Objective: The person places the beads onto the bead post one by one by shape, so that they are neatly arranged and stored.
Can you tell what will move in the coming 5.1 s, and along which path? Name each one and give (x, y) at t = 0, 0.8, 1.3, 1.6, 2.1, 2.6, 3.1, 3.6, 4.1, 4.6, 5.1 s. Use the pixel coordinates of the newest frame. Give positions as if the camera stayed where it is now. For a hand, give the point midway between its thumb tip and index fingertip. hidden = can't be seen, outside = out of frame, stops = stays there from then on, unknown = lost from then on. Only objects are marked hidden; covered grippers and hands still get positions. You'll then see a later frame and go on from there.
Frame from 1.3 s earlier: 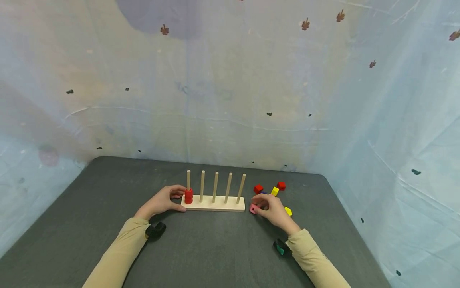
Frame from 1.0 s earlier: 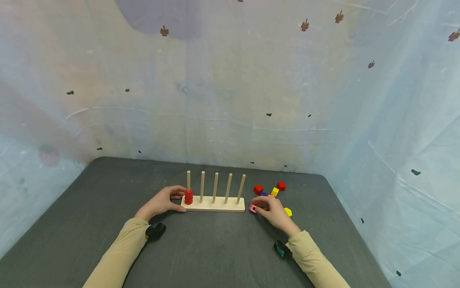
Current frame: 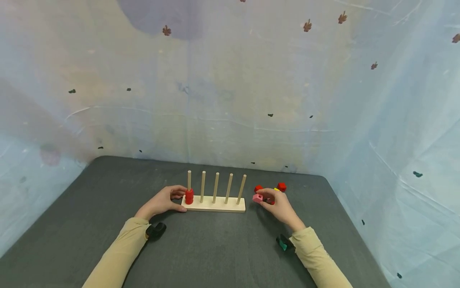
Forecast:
pink triangular bead: (258, 198) (247, 161) (218, 163) (206, 167) (201, 170) (203, 171) (203, 175) (203, 185) (202, 192) (201, 197) (201, 200)
right hand: (256, 199) (246, 161) (217, 164) (205, 168) (198, 171) (200, 168) (201, 175) (199, 185) (199, 192) (201, 197) (201, 198)

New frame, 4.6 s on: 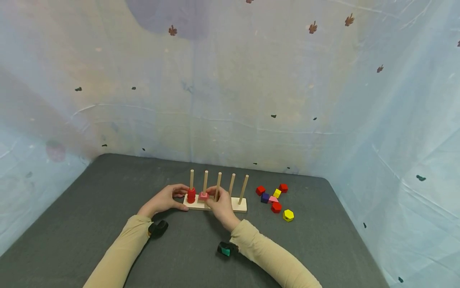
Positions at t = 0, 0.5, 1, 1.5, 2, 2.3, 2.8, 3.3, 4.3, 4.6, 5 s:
right hand: (203, 197) (203, 197) (207, 197) (222, 206) (249, 199) (258, 192) (267, 187) (271, 191) (269, 200) stops

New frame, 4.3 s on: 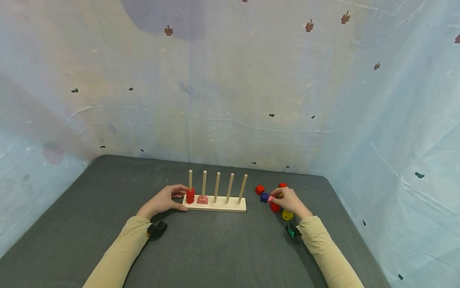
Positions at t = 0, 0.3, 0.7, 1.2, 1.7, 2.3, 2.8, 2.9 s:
pink triangular bead: (272, 199) (271, 200) (269, 202) (272, 193) (269, 181) (256, 164) (233, 158) (224, 160)
right hand: (268, 199) (267, 200) (267, 201) (270, 194) (267, 181) (254, 165) (231, 159) (224, 160)

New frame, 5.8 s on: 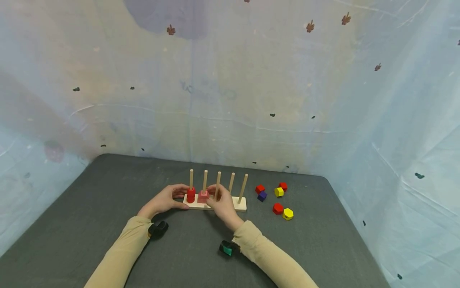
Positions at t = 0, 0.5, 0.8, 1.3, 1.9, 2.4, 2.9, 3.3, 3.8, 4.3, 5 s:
yellow pentagonal bead: (288, 214) (288, 214) (288, 214) (288, 214) (288, 214) (288, 214) (288, 214) (287, 215) (289, 201) (269, 180) (236, 170)
right hand: (204, 195) (214, 200) (224, 204) (259, 197) (288, 199) (288, 207) (286, 212) (285, 215) (287, 201) (267, 179) (234, 170)

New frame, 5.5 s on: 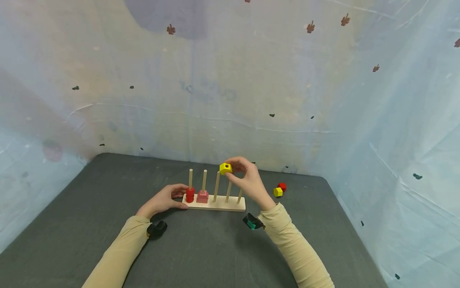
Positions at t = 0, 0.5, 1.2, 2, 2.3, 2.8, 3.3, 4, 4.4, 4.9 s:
yellow pentagonal bead: (226, 169) (220, 171) (219, 175) (217, 186) (216, 191) (216, 196) stops
right hand: (223, 169) (218, 171) (216, 175) (215, 187) (214, 193) (214, 197) (214, 198) (228, 204) (246, 202) (269, 192)

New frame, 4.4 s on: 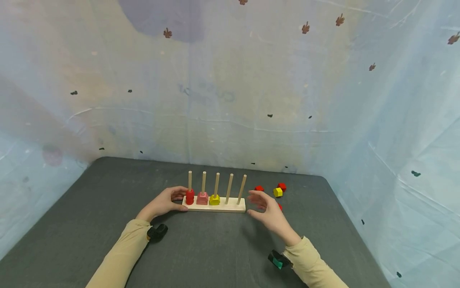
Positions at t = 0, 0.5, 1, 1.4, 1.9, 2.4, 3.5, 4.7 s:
red hexagonal bead: (280, 207) (280, 207) (280, 207) (280, 207) (276, 209) (275, 211) (273, 197) (225, 172)
right hand: (246, 203) (268, 193) (276, 198) (277, 202) (275, 205) (272, 210) (267, 198) (222, 173)

